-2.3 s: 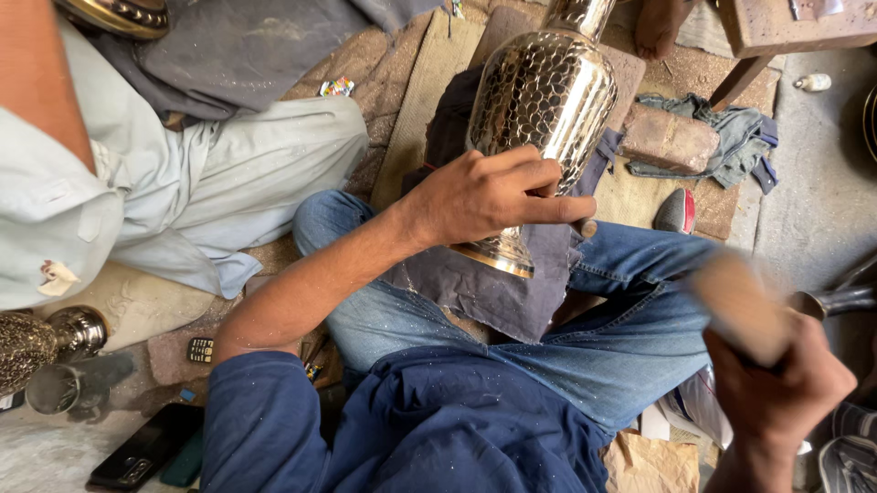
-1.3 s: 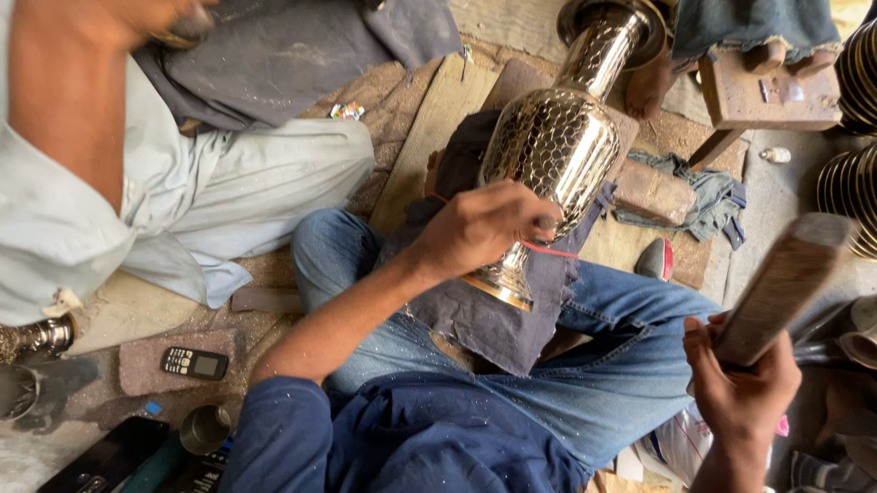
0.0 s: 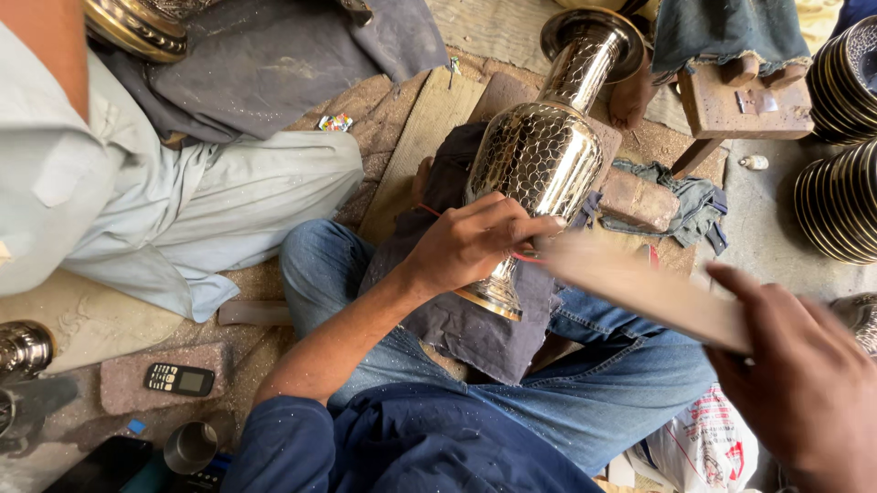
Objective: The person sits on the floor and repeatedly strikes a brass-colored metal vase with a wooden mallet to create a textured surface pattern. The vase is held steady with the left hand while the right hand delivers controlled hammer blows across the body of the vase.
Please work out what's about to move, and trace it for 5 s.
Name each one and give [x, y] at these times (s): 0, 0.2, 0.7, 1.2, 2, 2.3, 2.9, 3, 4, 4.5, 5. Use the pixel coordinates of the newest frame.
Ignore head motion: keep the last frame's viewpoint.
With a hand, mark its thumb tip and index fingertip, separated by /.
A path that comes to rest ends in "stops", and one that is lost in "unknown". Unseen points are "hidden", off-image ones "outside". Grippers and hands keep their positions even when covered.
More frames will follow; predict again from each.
flat wooden mallet stick: [671, 299] [696, 287] [764, 283] [677, 283] [667, 282] [679, 301] [816, 340] [683, 312] [680, 315] [761, 363] [661, 239]
small metal chisel: [537, 241] [534, 243] [537, 241] hidden hidden [539, 247] [544, 247] [537, 252] [544, 256] [478, 189] [512, 229]
brass vase with honeycomb pattern: [539, 162] [539, 163] [537, 161] [536, 159] [533, 162] [533, 160] [527, 161] [527, 162] [518, 159] [508, 173] [510, 160]
left hand: [525, 244]/[555, 221] [527, 252]/[551, 227] [530, 248]/[545, 231] [518, 251]/[531, 237] [525, 243]/[552, 232] [521, 242]/[553, 230] [529, 250]/[556, 231] [525, 240]/[558, 236] [539, 237]/[574, 258] [490, 209]/[504, 195] [514, 243]/[526, 218]
right hand: [709, 344]/[719, 276] [702, 329]/[745, 266] [663, 273]/[679, 268] [680, 281]/[692, 261] [670, 275]/[679, 254] [696, 287]/[706, 282] [716, 322]/[745, 309] [725, 317]/[735, 313] [702, 337]/[726, 327] [653, 341]/[689, 336] [693, 308]/[723, 261]

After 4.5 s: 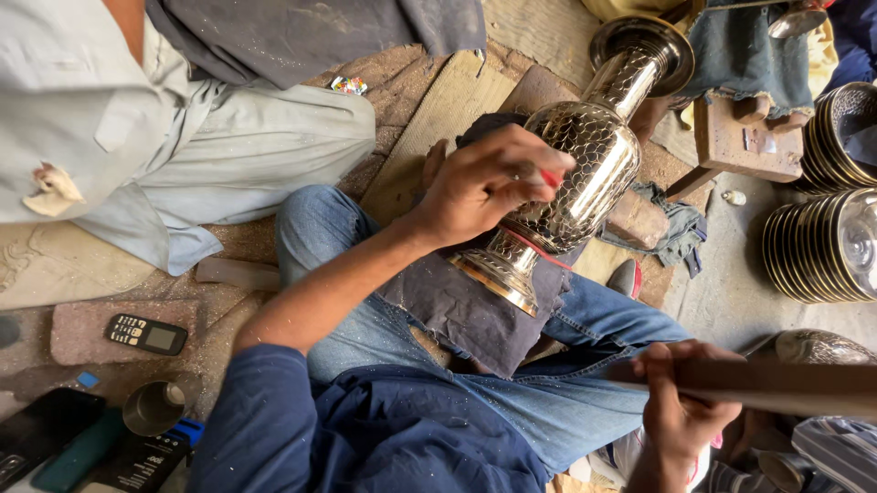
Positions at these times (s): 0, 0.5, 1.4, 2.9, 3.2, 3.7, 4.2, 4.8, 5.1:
flat wooden mallet stick: [761, 383] [678, 255] [646, 276] [661, 313] [690, 319] [626, 298] [668, 314] [746, 274] [629, 257]
small metal chisel: [537, 175] [554, 223] hidden hidden [568, 247] [560, 251] [592, 225] [601, 224] hidden
brass vase with honeycomb pattern: [573, 164] [566, 152] [569, 161] [566, 149] [566, 149] [568, 158] [554, 179] [593, 173] [588, 172]
left hand: [543, 198]/[569, 185] [550, 237]/[575, 214] [541, 240]/[558, 222] [543, 232]/[586, 226] [546, 237]/[590, 231] [553, 241]/[582, 247] [585, 241]/[596, 214] [586, 235]/[614, 219] [566, 223]/[598, 210]
right hand: [657, 352]/[694, 351] [698, 325]/[737, 285] [689, 326]/[713, 284] [699, 374]/[735, 326] [692, 358]/[737, 331] [646, 342]/[673, 323] [572, 328]/[586, 309] [654, 298]/[679, 281] [655, 308]/[687, 280]

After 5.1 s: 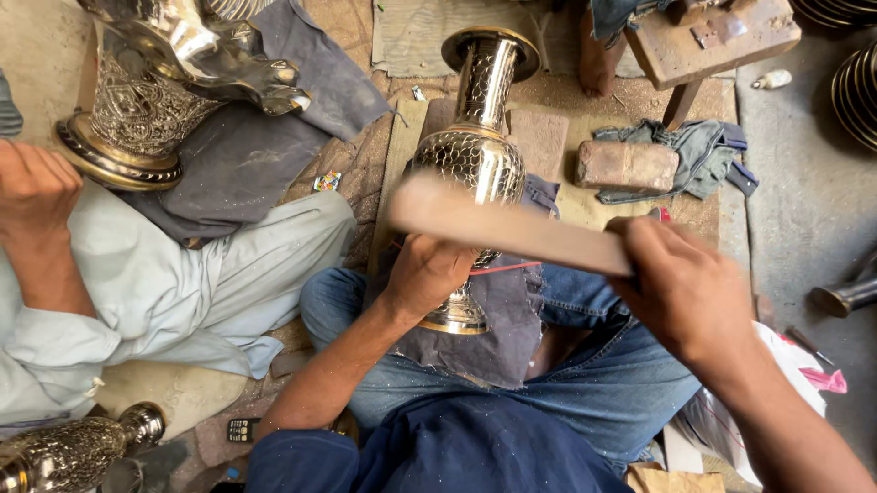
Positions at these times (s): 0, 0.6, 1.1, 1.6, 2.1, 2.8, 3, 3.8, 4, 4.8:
flat wooden mallet stick: [555, 240] [574, 235] [575, 242] [643, 237] [596, 237] [586, 239] [563, 245] [564, 249] [571, 252] [607, 236]
small metal chisel: hidden hidden hidden [503, 237] [510, 240] [517, 241] hidden hidden hidden [480, 255]
left hand: [480, 234]/[492, 213] [483, 237]/[485, 218] [490, 247]/[494, 209] [497, 255]/[508, 225] [501, 257]/[511, 225] [505, 255]/[511, 229] [505, 261]/[512, 235] [511, 259]/[525, 234] [507, 259]/[530, 220] [485, 259]/[487, 241]
right hand: [613, 279]/[622, 239] [638, 266]/[638, 226] [625, 282]/[645, 236] [629, 284]/[674, 250] [623, 275]/[649, 240] [621, 278]/[634, 263] [616, 294]/[624, 259] [612, 296]/[625, 267] [609, 298]/[638, 273] [628, 271]/[651, 238]

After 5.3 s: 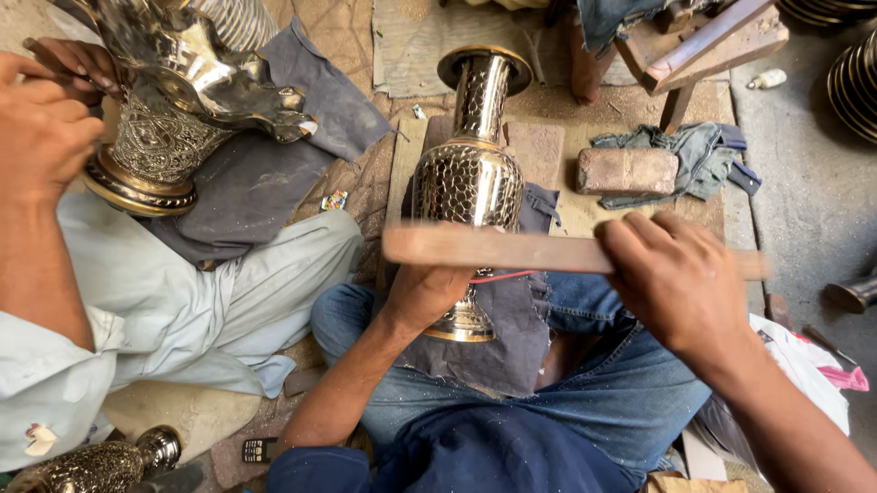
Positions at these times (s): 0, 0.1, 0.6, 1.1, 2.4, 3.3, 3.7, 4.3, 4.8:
flat wooden mallet stick: [573, 255] [553, 241] [586, 254] [591, 268] [740, 254] [601, 265] [624, 277] [635, 289] [743, 226]
small metal chisel: hidden hidden hidden hidden [504, 238] [513, 246] [517, 250] [523, 250] [482, 233]
left hand: [478, 259]/[492, 237] [482, 258]/[499, 239] [485, 259]/[502, 238] [497, 260]/[504, 244] [499, 266]/[509, 228] [499, 268]/[507, 241] [500, 270]/[509, 239] [502, 269]/[520, 234] [487, 255]/[492, 229]
right hand: [612, 264]/[618, 249] [607, 260]/[618, 231] [627, 266]/[626, 242] [629, 291]/[647, 267] [645, 312]/[659, 301] [625, 301]/[646, 276] [641, 320]/[663, 301] [658, 338]/[677, 307] [663, 293]/[688, 275]

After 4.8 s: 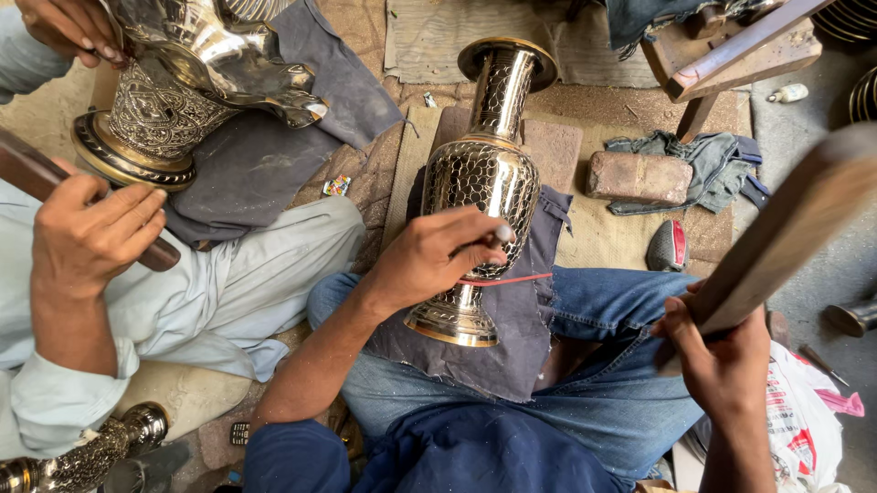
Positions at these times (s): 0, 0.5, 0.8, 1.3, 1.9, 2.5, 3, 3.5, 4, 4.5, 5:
flat wooden mallet stick: [767, 246] [629, 241] [587, 257] [584, 253] [580, 251] [554, 217] [703, 178] [674, 214] [644, 228] [660, 270] [644, 297]
small metal chisel: [500, 236] [499, 244] [502, 246] [507, 249] [513, 253] [501, 234] [503, 234] [508, 235] [510, 238] [516, 244] [522, 251]
right hand: [677, 308]/[703, 291] [610, 289]/[647, 246] [619, 281]/[630, 249] [628, 293]/[651, 248] [627, 292]/[648, 265] [604, 265]/[627, 227] [611, 250]/[619, 241] [626, 246]/[669, 222] [647, 270]/[681, 241] [636, 331]/[669, 314] [658, 350]/[689, 323]

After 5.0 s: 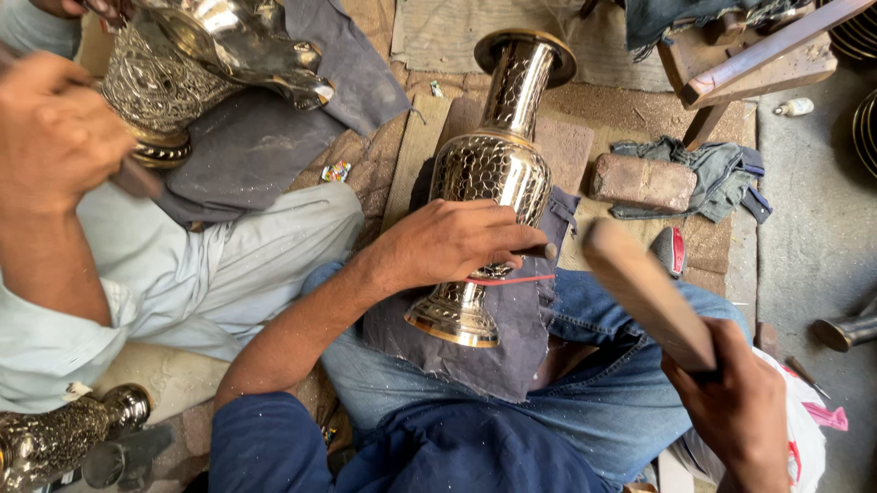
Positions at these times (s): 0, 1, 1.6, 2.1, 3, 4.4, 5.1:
flat wooden mallet stick: [655, 301] [713, 327] [683, 268] [670, 245] [635, 254] [684, 205] [770, 213]
small metal chisel: [543, 251] [553, 261] [509, 217] [535, 236] [525, 235] [543, 222] [543, 217]
left hand: [515, 269]/[545, 236] [524, 279]/[555, 240] [515, 247]/[520, 219] [528, 262]/[538, 224] [535, 252]/[544, 222] [531, 251]/[538, 212] [528, 243]/[539, 206]
right hand: [666, 354]/[699, 330] [644, 328]/[667, 328] [630, 323]/[649, 298] [671, 274]/[700, 242] [661, 285]/[679, 264] [630, 256]/[659, 228] [649, 269]/[674, 248]

